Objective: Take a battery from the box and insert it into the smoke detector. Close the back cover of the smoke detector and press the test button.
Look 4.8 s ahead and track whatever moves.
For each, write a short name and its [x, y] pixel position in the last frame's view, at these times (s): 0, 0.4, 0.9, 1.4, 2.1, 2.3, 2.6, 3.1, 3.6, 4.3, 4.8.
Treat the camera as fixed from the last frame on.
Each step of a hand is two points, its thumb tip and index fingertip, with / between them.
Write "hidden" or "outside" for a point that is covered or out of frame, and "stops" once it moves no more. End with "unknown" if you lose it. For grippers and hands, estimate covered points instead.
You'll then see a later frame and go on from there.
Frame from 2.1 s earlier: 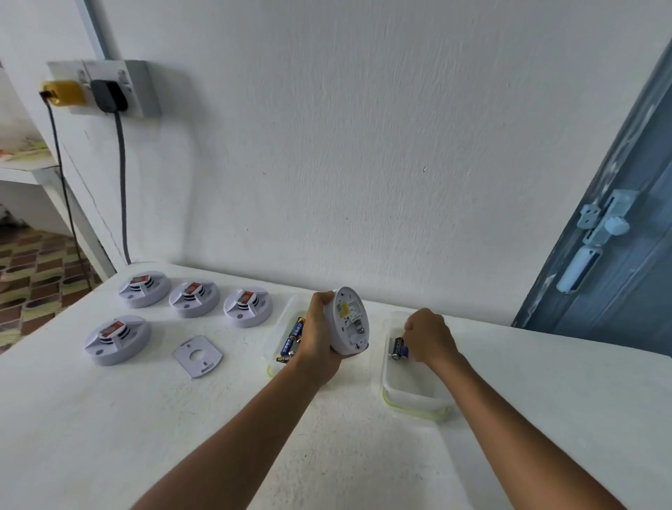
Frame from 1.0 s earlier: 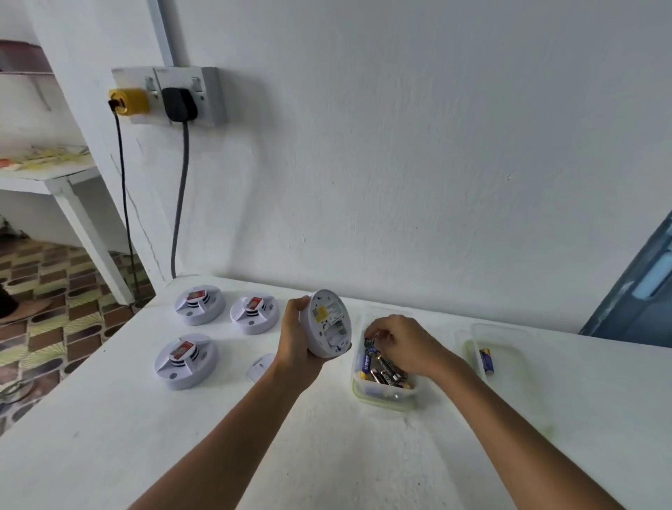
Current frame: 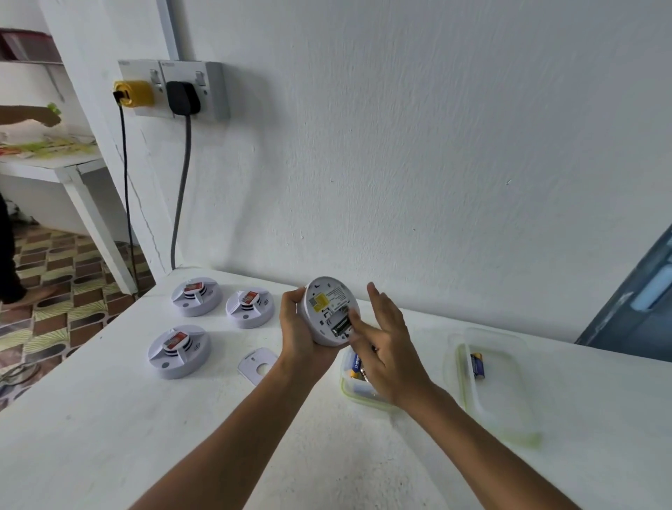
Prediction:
white round smoke detector: [330, 311] [329, 315] [324, 317] [329, 313] [329, 305] [327, 306] [324, 309] [322, 313] [272, 324] [183, 393] [182, 396]
white plastic back cover: [257, 365] [257, 365] [257, 365] [257, 365] [257, 365] [257, 365] [257, 365] [257, 365] [257, 365] [247, 374] [184, 390]
black AA battery: [341, 326] [340, 328] [335, 330] [333, 328] [328, 326] [326, 328] [322, 331] [324, 334] [281, 343] [196, 405] hidden
black AA battery: hidden hidden [362, 323] [339, 318] [331, 314] [329, 314] [325, 318] [321, 322] [277, 331] [192, 396] hidden
left hand: [307, 292]/[337, 288] [308, 296]/[335, 293] [306, 296]/[330, 294] [311, 291]/[338, 293] [304, 279]/[346, 286] [303, 280]/[343, 288] [301, 282]/[341, 291] [299, 285]/[340, 294] [254, 299]/[292, 304] [163, 376]/[211, 369] [171, 375]/[206, 372]
right hand: [348, 330]/[345, 312] [369, 366]/[373, 366] [362, 319]/[366, 316] [335, 323]/[339, 311] [333, 326]/[337, 284] [331, 326]/[333, 287] [327, 324]/[332, 292] [330, 317]/[328, 296] [296, 308]/[288, 310] [253, 387]/[266, 356] [176, 413]/[192, 384]

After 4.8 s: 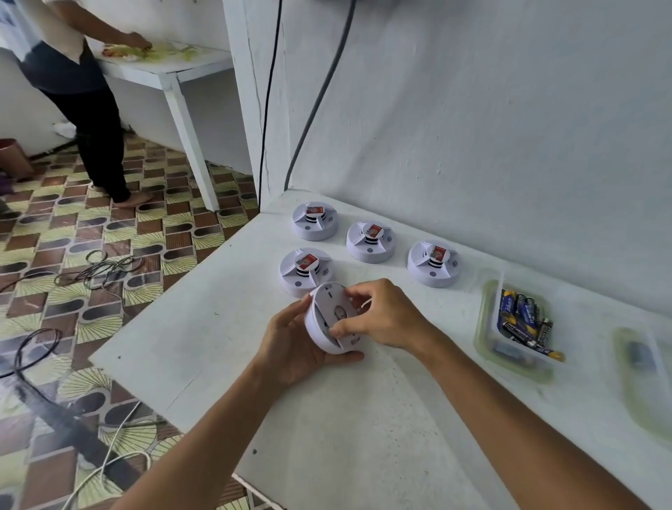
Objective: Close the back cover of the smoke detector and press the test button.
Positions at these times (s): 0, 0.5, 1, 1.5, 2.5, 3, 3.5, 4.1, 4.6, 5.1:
white round smoke detector: [331, 319] [332, 319] [333, 317] [335, 316] [334, 314] [332, 314] [332, 311] [336, 314] [375, 314] [389, 316]
left hand: [320, 296]/[354, 299] [316, 299]/[347, 295] [327, 297]/[352, 295] [329, 295]/[351, 293] [317, 290]/[348, 295] [316, 292]/[346, 292] [313, 288]/[346, 291] [329, 293]/[355, 293] [377, 279]/[387, 260] [365, 319]/[362, 294]
right hand: [328, 333]/[336, 308] [333, 339]/[357, 319] [332, 333]/[354, 321] [321, 316]/[362, 312] [322, 311]/[337, 280] [319, 309]/[330, 282] [319, 309]/[331, 279] [315, 306]/[353, 295] [399, 284]/[368, 297] [394, 341]/[399, 287]

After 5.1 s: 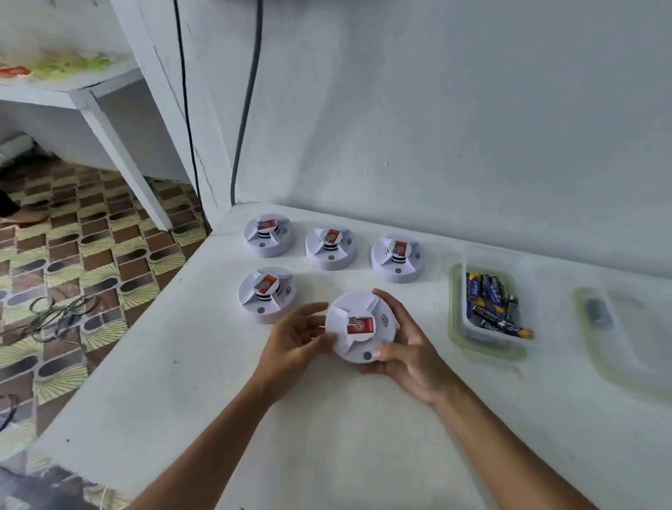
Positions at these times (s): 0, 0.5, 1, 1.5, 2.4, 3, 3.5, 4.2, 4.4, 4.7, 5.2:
right hand: [369, 355]/[365, 295] [355, 360]/[366, 298] [356, 359]/[367, 297] [357, 359]/[368, 297] [380, 350]/[367, 295] stops

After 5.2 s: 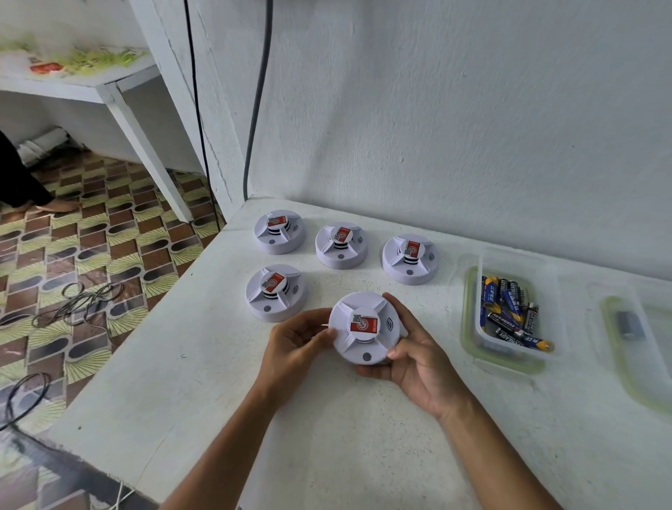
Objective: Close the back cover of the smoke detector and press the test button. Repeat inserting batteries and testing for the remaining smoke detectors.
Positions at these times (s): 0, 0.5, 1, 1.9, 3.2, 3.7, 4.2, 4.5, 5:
white round smoke detector: [364, 328] [363, 328] [362, 323] [362, 323] [363, 306] stops
white round smoke detector: [275, 291] [275, 291] [275, 291] [275, 291] [277, 278] [261, 280] [239, 286] [186, 278] [286, 260]
white plastic back cover: hidden hidden hidden hidden hidden [263, 279] [248, 283] [252, 280] [271, 288]
blue and yellow AA battery: hidden hidden hidden hidden hidden hidden [244, 298] [196, 283] [296, 269]
blue and yellow AA battery: hidden hidden hidden hidden hidden hidden [248, 307] [199, 292] [301, 279]
left hand: [334, 329]/[339, 311] [335, 329]/[338, 311] [333, 330]/[337, 313] [325, 331]/[332, 314] [290, 286]/[297, 260] [248, 248]/[281, 253] [224, 255]/[262, 263] [165, 252]/[190, 251] [263, 233]/[294, 231]
right hand: [384, 356]/[374, 298] [384, 356]/[374, 299] [381, 354]/[371, 298] [355, 351]/[387, 305] [313, 294]/[315, 277] [248, 303]/[277, 265] [243, 303]/[262, 271] [246, 302]/[270, 273] [320, 281]/[323, 271]

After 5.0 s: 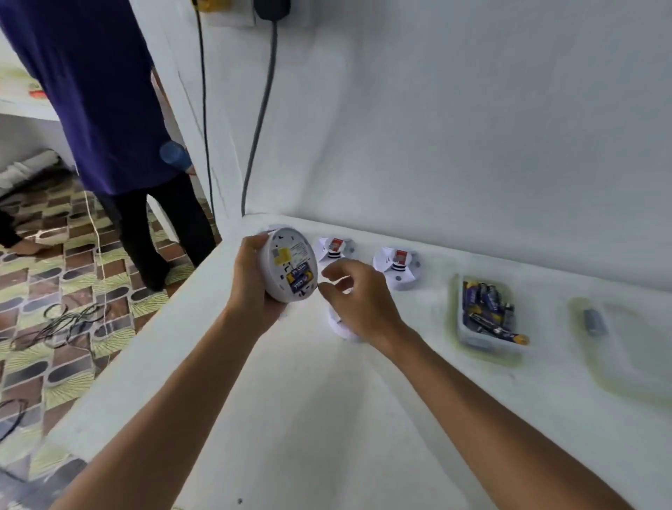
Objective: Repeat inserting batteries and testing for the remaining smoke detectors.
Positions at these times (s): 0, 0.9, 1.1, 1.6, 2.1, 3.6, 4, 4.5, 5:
white round smoke detector: [289, 265] outside outside [624, 289] [599, 287] [537, 284] [479, 258] [462, 255] [444, 253]
blue and yellow AA battery: [298, 272] [654, 289] [657, 294] [614, 325] hidden [618, 325] stops
blue and yellow AA battery: [302, 282] [658, 302] [647, 303] [622, 303] [600, 304] [630, 324] stops
left hand: [268, 239]/[296, 239] outside outside [627, 264]/[625, 256] [593, 259]/[601, 268] [520, 255]/[541, 264] [466, 231]/[479, 234] [448, 228]/[457, 235] [430, 227]/[441, 229]
right hand: [320, 283]/[323, 274] [666, 296]/outside [669, 292]/outside [632, 307]/[646, 307] [624, 304]/[618, 281] [648, 301]/[649, 302] [516, 309]/[509, 316] [491, 316]/[476, 307] [494, 282]/[484, 275]

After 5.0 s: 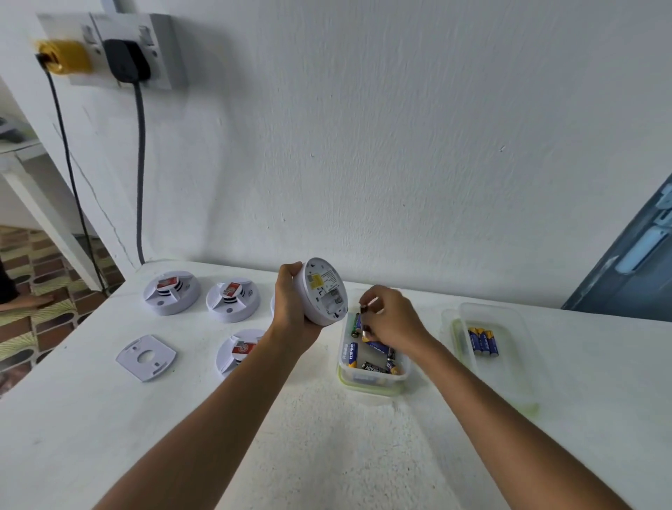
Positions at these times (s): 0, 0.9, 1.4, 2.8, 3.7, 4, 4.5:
white round smoke detector: [321, 291] [325, 291] [327, 291] [319, 297] [328, 298] [327, 302] [324, 307]
black AA battery: [364, 319] [340, 303] [338, 306] hidden [334, 318] [332, 321] [326, 327]
left hand: [303, 268]/[320, 268] [304, 268]/[334, 266] [310, 268]/[326, 271] [302, 271]/[325, 278] [309, 269]/[347, 276] [308, 274]/[347, 282] [303, 277]/[343, 286]
right hand: [368, 314]/[359, 308] [353, 296]/[344, 286] [377, 352]/[367, 353] [322, 311]/[322, 295] [334, 298]/[336, 267] [332, 294]/[334, 270] [333, 317]/[333, 277]

